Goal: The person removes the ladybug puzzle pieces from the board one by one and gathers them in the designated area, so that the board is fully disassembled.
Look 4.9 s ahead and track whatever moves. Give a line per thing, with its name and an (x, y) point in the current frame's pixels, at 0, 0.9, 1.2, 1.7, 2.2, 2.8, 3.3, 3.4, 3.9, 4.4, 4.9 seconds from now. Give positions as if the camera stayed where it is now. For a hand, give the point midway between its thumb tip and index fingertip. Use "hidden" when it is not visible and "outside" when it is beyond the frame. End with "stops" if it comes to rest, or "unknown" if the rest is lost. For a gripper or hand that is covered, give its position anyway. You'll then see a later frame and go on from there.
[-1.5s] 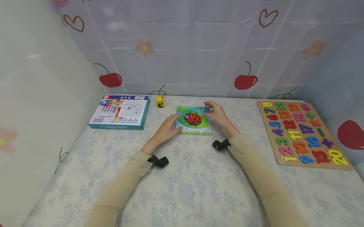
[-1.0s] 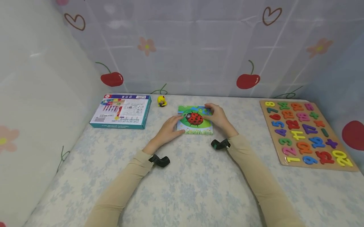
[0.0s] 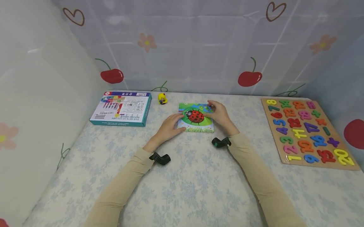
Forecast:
blue and green corner puzzle piece: (206, 108) (207, 108) (206, 108) (211, 106) (245, 107) (248, 112) stops
right hand: (207, 107) (206, 108) (206, 108) (215, 103) (251, 103) (254, 106) (218, 105) (210, 106) (200, 109) (199, 110) (202, 106)

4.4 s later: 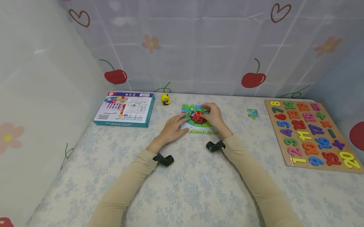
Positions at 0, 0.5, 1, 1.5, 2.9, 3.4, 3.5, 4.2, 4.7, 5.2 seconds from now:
blue, green and red edge puzzle piece: (198, 109) (200, 108) (199, 109) (210, 105) hidden (235, 112) stops
green corner puzzle piece with ladybug eye: (188, 110) (188, 110) (188, 110) (188, 110) (188, 110) (188, 110) (188, 110) (187, 109) (193, 109) (220, 109)
right hand: (202, 111) (205, 107) (205, 106) (217, 102) (229, 106) (197, 108) (195, 109) (191, 108) (200, 105) (224, 106)

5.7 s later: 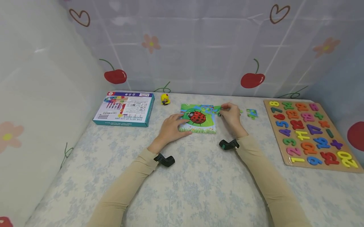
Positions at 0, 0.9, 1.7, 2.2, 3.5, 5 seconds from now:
red and light green edge puzzle piece: (208, 119) (207, 118) (207, 118) (208, 117) (238, 118) (252, 125)
left hand: (192, 127) (192, 126) (196, 132) (197, 134) (203, 134) (199, 131)
right hand: (222, 109) (211, 116) (210, 114) (211, 114) (246, 114) (203, 115)

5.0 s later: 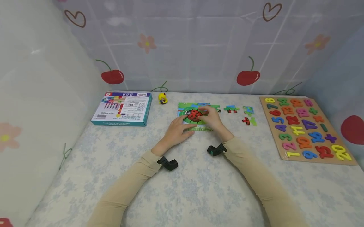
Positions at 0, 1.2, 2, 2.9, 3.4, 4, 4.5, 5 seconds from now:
red puzzle piece with black spots: (196, 115) (205, 111) (235, 119) stops
green edge puzzle piece with ladybug face: (186, 115) (186, 115) (186, 115) (186, 115) (185, 116) (186, 116) (186, 115) (199, 109)
left hand: (197, 129) (197, 129) (197, 129) (185, 120) (185, 120) unknown
right hand: (200, 113) (209, 107) (239, 115) (201, 112) (192, 115) (191, 114) (192, 112) (205, 107)

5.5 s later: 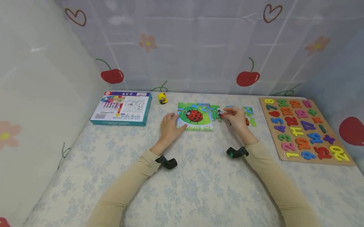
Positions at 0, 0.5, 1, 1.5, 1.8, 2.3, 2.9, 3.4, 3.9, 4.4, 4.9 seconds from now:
light green and white corner puzzle piece: (206, 125) (206, 125) (206, 126) (206, 125) (206, 123) (225, 121) (253, 136) stops
left hand: (185, 120) (190, 123) (197, 130) (197, 130) (196, 130) (196, 130) (196, 130) (193, 127) (190, 124) stops
right hand: (225, 112) (224, 114) (208, 122) (207, 124) (209, 122) (230, 118) (259, 133) (245, 126) (207, 124) (198, 123) (203, 118)

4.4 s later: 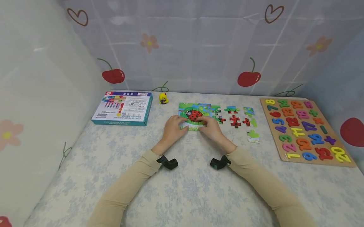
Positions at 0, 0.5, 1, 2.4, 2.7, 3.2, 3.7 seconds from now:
grass edge puzzle piece with ladybug legs: (196, 126) (198, 124) (229, 131) (238, 136) stops
green and white grass corner puzzle piece: (184, 125) (184, 125) (184, 125) (185, 125) (185, 125) (186, 122) (205, 125)
left hand: (190, 123) (190, 123) (190, 124) (182, 120) stops
right hand: (199, 124) (203, 119) (235, 124) (192, 123) (189, 123) (191, 120) (209, 121)

